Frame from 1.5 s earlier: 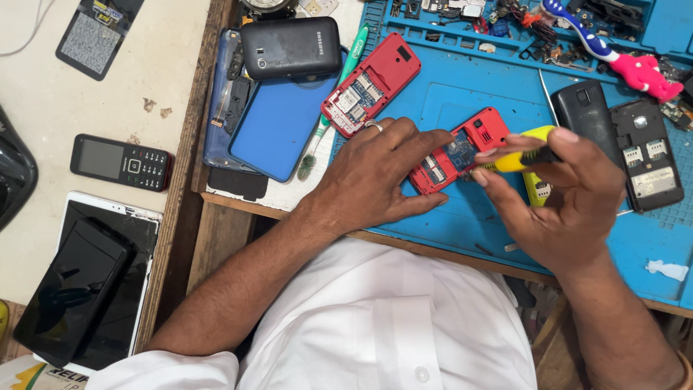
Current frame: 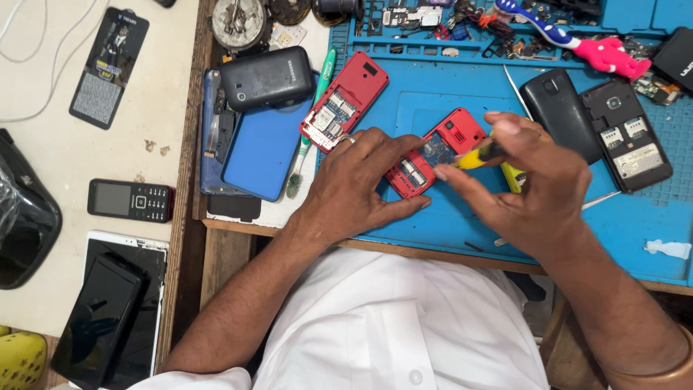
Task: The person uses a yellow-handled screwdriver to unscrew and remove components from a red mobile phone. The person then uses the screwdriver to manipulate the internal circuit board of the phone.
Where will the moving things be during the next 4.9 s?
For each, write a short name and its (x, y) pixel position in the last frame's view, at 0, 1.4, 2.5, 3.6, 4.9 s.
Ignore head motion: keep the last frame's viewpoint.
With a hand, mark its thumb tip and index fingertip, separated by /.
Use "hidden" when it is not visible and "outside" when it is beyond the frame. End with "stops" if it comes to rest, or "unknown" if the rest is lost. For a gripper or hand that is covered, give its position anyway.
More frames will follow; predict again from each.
yellow-handled screwdriver: (472, 159) (466, 156) (459, 152) (454, 156) (457, 151)
right hand: (448, 170)/(501, 119) (443, 167)/(500, 133) (438, 164)/(473, 140) (450, 185)/(464, 141) (443, 172)/(477, 126)

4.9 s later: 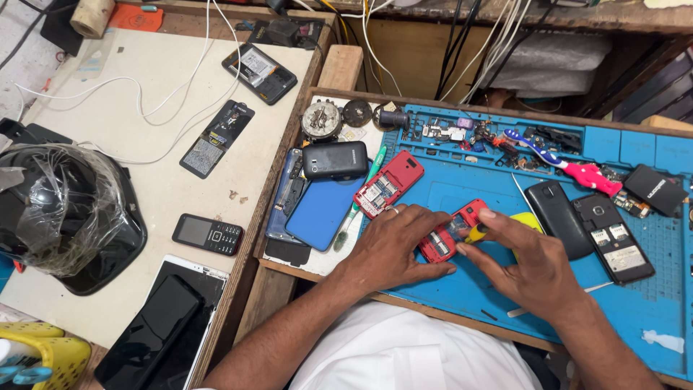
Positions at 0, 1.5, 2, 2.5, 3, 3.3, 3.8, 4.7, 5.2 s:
yellow-handled screwdriver: (476, 234) (476, 233) (479, 236) (478, 236) (489, 229) (494, 231) (554, 213) (559, 213) (547, 204)
left hand: (451, 274)/(446, 216) (450, 276)/(446, 219) (451, 277)/(446, 221) (451, 278)/(447, 221) (450, 278)/(447, 221) (443, 272)/(449, 224) (433, 252)/(442, 213) (429, 245)/(440, 202) (442, 255)/(440, 223)
right hand: (466, 253)/(490, 214) (455, 238)/(487, 216) (458, 253)/(492, 223) (467, 255)/(487, 217) (465, 239)/(507, 203) (471, 243)/(515, 209) (522, 221)/(605, 187) (530, 222)/(613, 191) (528, 212)/(589, 170)

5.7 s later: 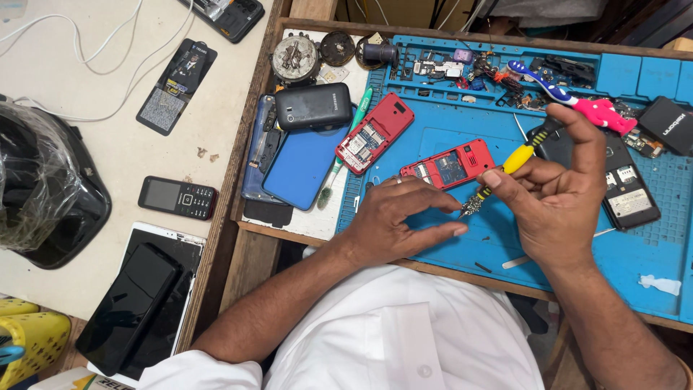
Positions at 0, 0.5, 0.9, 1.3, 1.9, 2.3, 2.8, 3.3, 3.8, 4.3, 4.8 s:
yellow-handled screwdriver: (515, 161) (512, 177) (505, 167) (506, 167) (542, 156) (539, 157) (543, 158) (542, 159) (545, 158) (541, 163) (539, 163)
left hand: (460, 234)/(453, 211) (456, 218)/(451, 208) (451, 209)/(448, 197) (453, 209)/(450, 199) (434, 190)/(431, 191) (441, 194)/(444, 198) stops
right hand: (490, 174)/(553, 118) (493, 187)/(559, 144) (496, 183)/(556, 130) (498, 184)/(556, 128) (527, 170)/(596, 121) (518, 175)/(583, 123) (522, 176)/(598, 124) (520, 174)/(599, 125) (522, 173)/(602, 127) (518, 177)/(601, 133) (515, 180)/(596, 133)

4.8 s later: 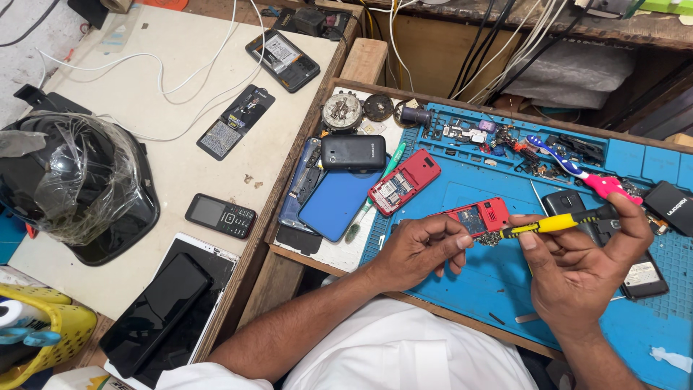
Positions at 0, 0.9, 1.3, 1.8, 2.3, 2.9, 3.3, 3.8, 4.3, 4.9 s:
yellow-handled screwdriver: (552, 223) (562, 220) (564, 214) (558, 212) (553, 217) (592, 214) (630, 210) (577, 210) (543, 220) (601, 211)
red mobile phone with exposed blue circuit board: (469, 220) (469, 220) (469, 220) (469, 220) (469, 220) (469, 220) (469, 225) (456, 230) (454, 232) (459, 241)
left hand: (463, 242)/(468, 246) (460, 235)/(477, 238) (462, 241)/(477, 237) (465, 245)/(474, 241) (461, 242)/(469, 242) (467, 245)/(469, 232) (466, 267)/(464, 221) (441, 251)/(459, 209) (436, 252)/(453, 211) (436, 257)/(462, 219)
right hand: (530, 236)/(603, 203) (539, 228)/(615, 200) (542, 223)/(612, 191) (537, 223)/(603, 189) (528, 229)/(605, 193) (563, 222)/(650, 197) (600, 216)/(601, 207) (558, 227)/(629, 188) (528, 237)/(575, 187) (579, 225)/(662, 191)

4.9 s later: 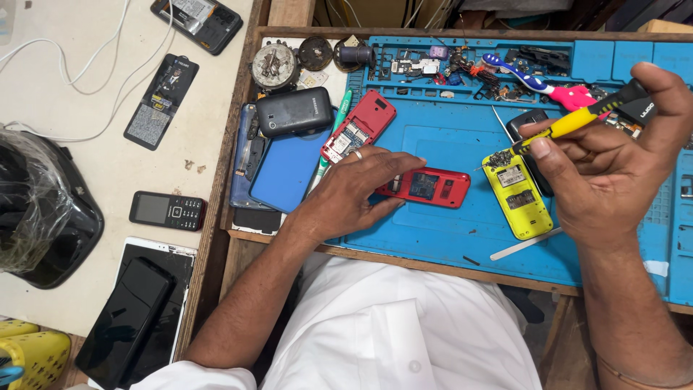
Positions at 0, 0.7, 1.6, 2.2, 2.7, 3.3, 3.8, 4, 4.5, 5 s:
yellow-handled screwdriver: (567, 125) (532, 136) (538, 137) (535, 136) (534, 140) (523, 135) (508, 140) (505, 142) (489, 148) (480, 159)
red mobile phone with exposed blue circuit board: (423, 185) (420, 190) (406, 186) (407, 187) (417, 185) (421, 178) (421, 177) (420, 175) (417, 178) (416, 180)
left hand: (401, 207)/(421, 163) (393, 213)/(416, 162) (400, 245)/(435, 240) (425, 233)/(426, 172) (409, 213)/(427, 161) (416, 202)/(422, 148) (416, 199)/(425, 149) (415, 199)/(424, 148) (414, 202)/(421, 152) (411, 205)/(420, 155)
right hand: (546, 145)/(633, 88) (514, 153)/(584, 99) (524, 153)/(590, 98) (519, 153)/(583, 97) (521, 157)/(586, 103) (504, 153)/(565, 95) (494, 159)/(542, 96) (490, 160)/(535, 99) (480, 175)/(514, 110) (471, 183)/(500, 131)

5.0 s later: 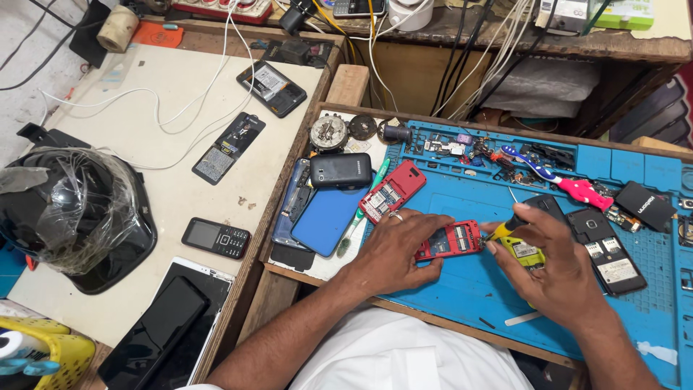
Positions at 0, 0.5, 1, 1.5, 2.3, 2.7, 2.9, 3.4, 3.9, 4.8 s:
yellow-handled screwdriver: (502, 230) (503, 226) (502, 230) (496, 231) (581, 209) (585, 205) (587, 201) (568, 207) (532, 232) (525, 232)
left hand: (437, 263)/(449, 220) (437, 264)/(447, 222) (436, 264)/(448, 222) (439, 263)/(450, 222) (446, 256)/(450, 214) (444, 254)/(446, 209) (443, 256)/(444, 208) (442, 260)/(443, 212) (441, 257)/(440, 211) (436, 261)/(436, 214)
right hand: (493, 250)/(521, 209) (488, 252)/(526, 205) (489, 257)/(524, 213) (488, 253)/(515, 214) (542, 224)/(625, 189) (547, 226)/(636, 190) (550, 223)/(634, 183) (531, 226)/(610, 181) (502, 240)/(572, 214) (497, 245)/(556, 217)

